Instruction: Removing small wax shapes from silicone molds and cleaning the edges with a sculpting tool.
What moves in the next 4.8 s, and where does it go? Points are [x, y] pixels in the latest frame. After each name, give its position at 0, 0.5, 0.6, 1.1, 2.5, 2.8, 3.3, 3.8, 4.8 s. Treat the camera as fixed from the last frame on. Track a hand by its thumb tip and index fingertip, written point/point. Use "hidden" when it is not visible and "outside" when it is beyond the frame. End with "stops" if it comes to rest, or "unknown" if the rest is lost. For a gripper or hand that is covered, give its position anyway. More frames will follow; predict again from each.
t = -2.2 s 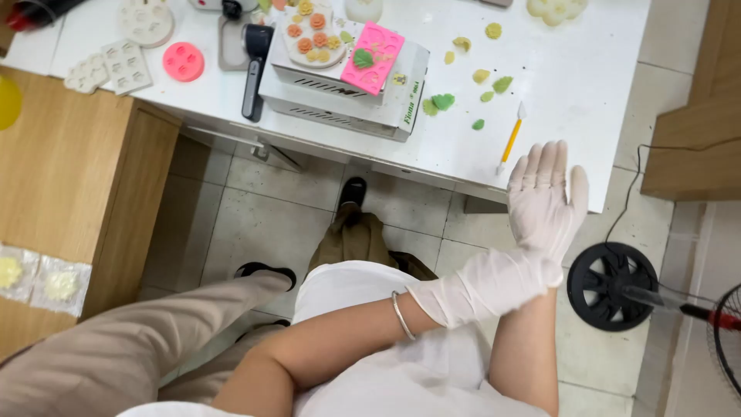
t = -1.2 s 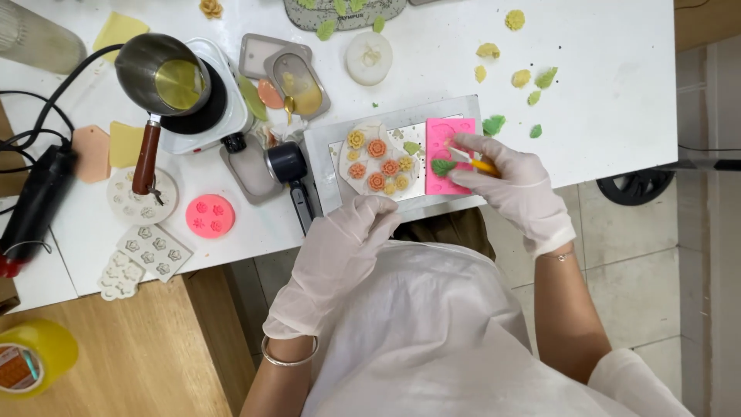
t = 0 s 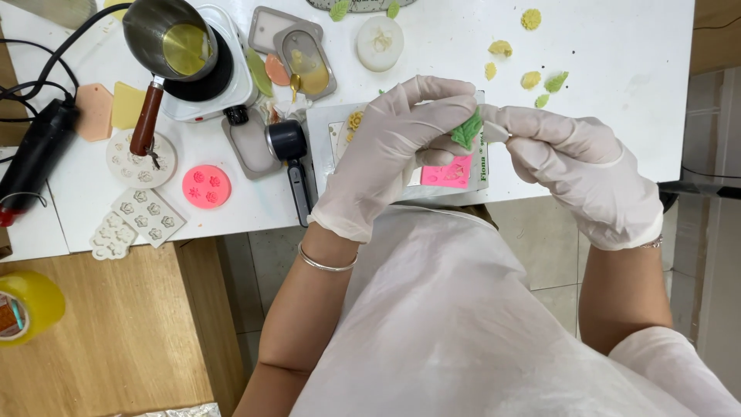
yellow-handled sculpting tool with white blade: [509, 138] [516, 139] [514, 140] [511, 144] [522, 138] [520, 142] [525, 144] [538, 143] [525, 140]
small green wax leaf: [467, 129] [488, 128] [488, 128] [488, 131] [502, 131] [499, 137] [506, 138] [506, 123] [506, 119]
left hand: [459, 104]/[466, 93] [480, 104]/[485, 98] [481, 104]/[486, 98] [488, 114]/[490, 107] [499, 106]/[506, 104] [500, 111]/[507, 113] [506, 113]/[514, 112] [500, 135]/[520, 103] [503, 136]/[518, 99]
right hand: [519, 147]/[503, 119] [523, 152]/[512, 118] [520, 151]/[511, 121] [519, 151]/[511, 130] [524, 150]/[509, 124] [523, 152]/[515, 131] [530, 154]/[519, 134] [539, 156]/[527, 134] [519, 151]/[515, 127]

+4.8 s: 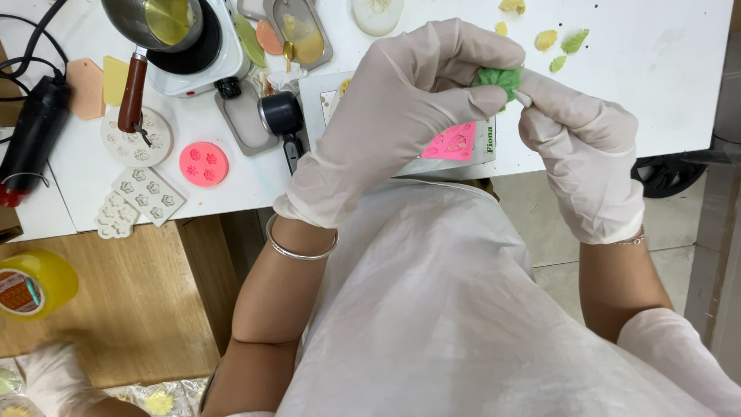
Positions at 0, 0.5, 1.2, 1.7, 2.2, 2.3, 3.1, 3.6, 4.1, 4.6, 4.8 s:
yellow-handled sculpting tool with white blade: [526, 102] [534, 104] [521, 117] [530, 106] [526, 111] [526, 112] [528, 119] [528, 105] [527, 124] [542, 131] [591, 114]
small green wax leaf: [498, 82] [497, 77] [495, 96] [510, 79] [504, 90] [502, 94] [510, 94] [498, 95] [490, 92] [490, 129] [503, 111]
left hand: [498, 101]/[512, 55] [496, 97]/[510, 38] [490, 113]/[521, 46] [516, 100]/[521, 36] [504, 110]/[515, 49] [503, 116]/[517, 54] [514, 119]/[532, 53] [505, 126]/[520, 36] [440, 103]/[434, 60] [512, 122]/[507, 85] [529, 99]/[527, 80]
right hand: [521, 114]/[515, 87] [547, 112]/[522, 77] [524, 128]/[513, 113] [524, 117]/[519, 84] [535, 125]/[513, 90] [534, 126]/[511, 95] [524, 126]/[511, 89] [544, 109]/[506, 87] [518, 79]/[532, 111] [533, 97]/[547, 132] [612, 89]/[568, 96]

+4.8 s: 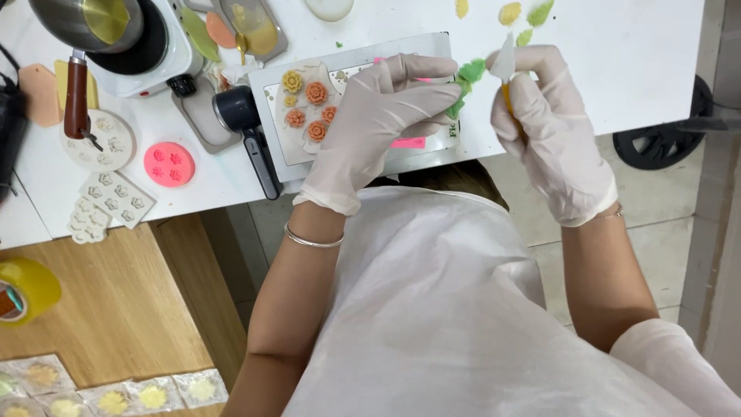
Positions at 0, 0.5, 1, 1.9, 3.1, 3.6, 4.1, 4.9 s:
yellow-handled sculpting tool with white blade: [509, 102] [516, 93] [532, 79] [587, 35] [571, 25] [492, 87] [461, 91] [472, 84]
small green wax leaf: [456, 98] [479, 78] [456, 54] [537, 50] stops
larger green wax leaf: [472, 71] [472, 71] [472, 71] [472, 71] [473, 55] [427, 54] [423, 53] [431, 42]
left hand: [447, 89]/[450, 68] [485, 67]/[487, 61] [478, 54]/[470, 36] [517, 135]/[501, 119] [517, 77]/[473, 31] [422, 56]/[413, 27] [409, 55]/[399, 27] [434, 44]/[414, 20]
right hand: [524, 74]/[488, 84] [526, 97]/[507, 88] [524, 98]/[503, 87] [561, 41]/[563, 43] [538, 42]/[527, 45] [504, 79]/[462, 54] [469, 95]/[449, 68] [474, 76]/[455, 53]

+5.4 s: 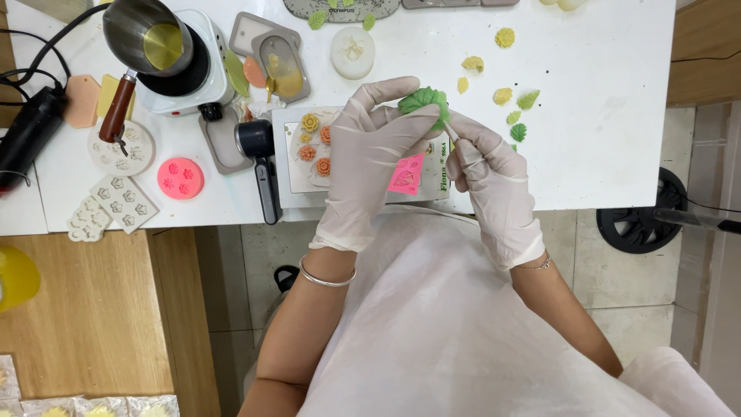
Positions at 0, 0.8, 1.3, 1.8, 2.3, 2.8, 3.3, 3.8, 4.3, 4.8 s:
yellow-handled sculpting tool with white blade: [457, 148] [458, 144] [462, 140] [463, 135] [451, 129] [436, 139] [438, 148] [443, 154] [427, 149] [415, 156]
larger green wax leaf: [426, 107] [430, 102] [443, 102] [440, 102] [429, 105] [416, 109] [411, 122] [413, 140] [410, 120] [400, 121]
left hand: [429, 112]/[414, 87] [434, 112]/[426, 85] [446, 104]/[439, 81] [441, 103]/[435, 81] [430, 112]/[420, 86] [415, 121]/[405, 90] [412, 143]/[412, 101] [411, 161]/[423, 119] [410, 140]/[405, 96] [402, 135]/[393, 104]
right hand: [461, 140]/[447, 122] [462, 140]/[448, 118] [468, 138]/[454, 111] [469, 134]/[457, 110] [453, 132]/[445, 104] [442, 137]/[430, 111] [446, 143]/[429, 124] [456, 155]/[441, 146] [434, 142]/[418, 117] [421, 144]/[408, 125]

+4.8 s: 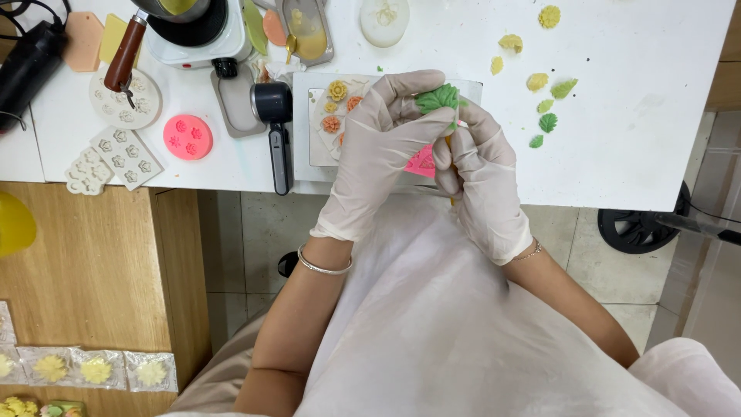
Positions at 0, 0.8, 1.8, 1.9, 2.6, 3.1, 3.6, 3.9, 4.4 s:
yellow-handled sculpting tool with white blade: [449, 139] [453, 151] [473, 142] [474, 141] [473, 142] [474, 152] stops
larger green wax leaf: [439, 100] [425, 112] [449, 117] [450, 117] [451, 117] [449, 137] [447, 130] [446, 134] [444, 143]
left hand: [443, 116]/[436, 80] [432, 127]/[431, 83] [448, 134]/[452, 87] [449, 132]/[450, 85] [450, 132]/[448, 86] [445, 152]/[457, 107] [445, 145]/[450, 99] [443, 151]/[450, 103] [437, 159]/[455, 112]
right hand: [458, 127]/[446, 105] [457, 148]/[459, 119] [473, 151]/[463, 126] [472, 150]/[463, 124] [470, 143]/[459, 113] [483, 155]/[467, 134] [472, 150]/[454, 124] [472, 152]/[454, 131] [478, 154]/[459, 137]

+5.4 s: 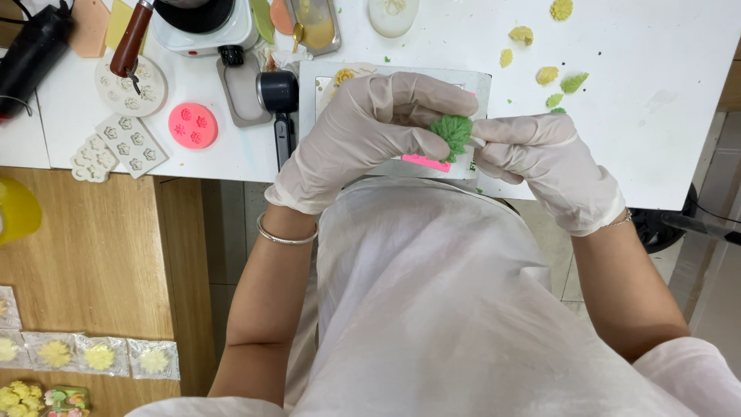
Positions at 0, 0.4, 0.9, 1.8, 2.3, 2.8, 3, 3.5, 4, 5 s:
yellow-handled sculpting tool with white blade: [479, 142] [478, 139] [481, 136] [479, 137] [485, 129] [506, 139] [497, 125] [499, 130] [484, 128] [483, 127]
larger green wax leaf: [452, 134] [451, 130] [450, 122] [454, 130] [459, 123] [452, 133] [444, 137] [446, 93] [455, 97] [465, 101]
left hand: [445, 154]/[467, 103] [445, 150]/[466, 98] [442, 140]/[457, 93] [444, 131]/[460, 101] [448, 124]/[462, 94] [445, 129]/[459, 86] [448, 135]/[459, 78] [438, 97]/[421, 55] [443, 88]/[444, 66] [458, 94]/[455, 68]
right hand: [490, 146]/[474, 128] [482, 148]/[469, 131] [488, 138]/[464, 118] [483, 143]/[464, 124] [496, 131]/[467, 109] [498, 127]/[477, 120] [473, 134]/[467, 124] [472, 120]/[462, 107] [490, 132]/[470, 111] [487, 123]/[469, 107]

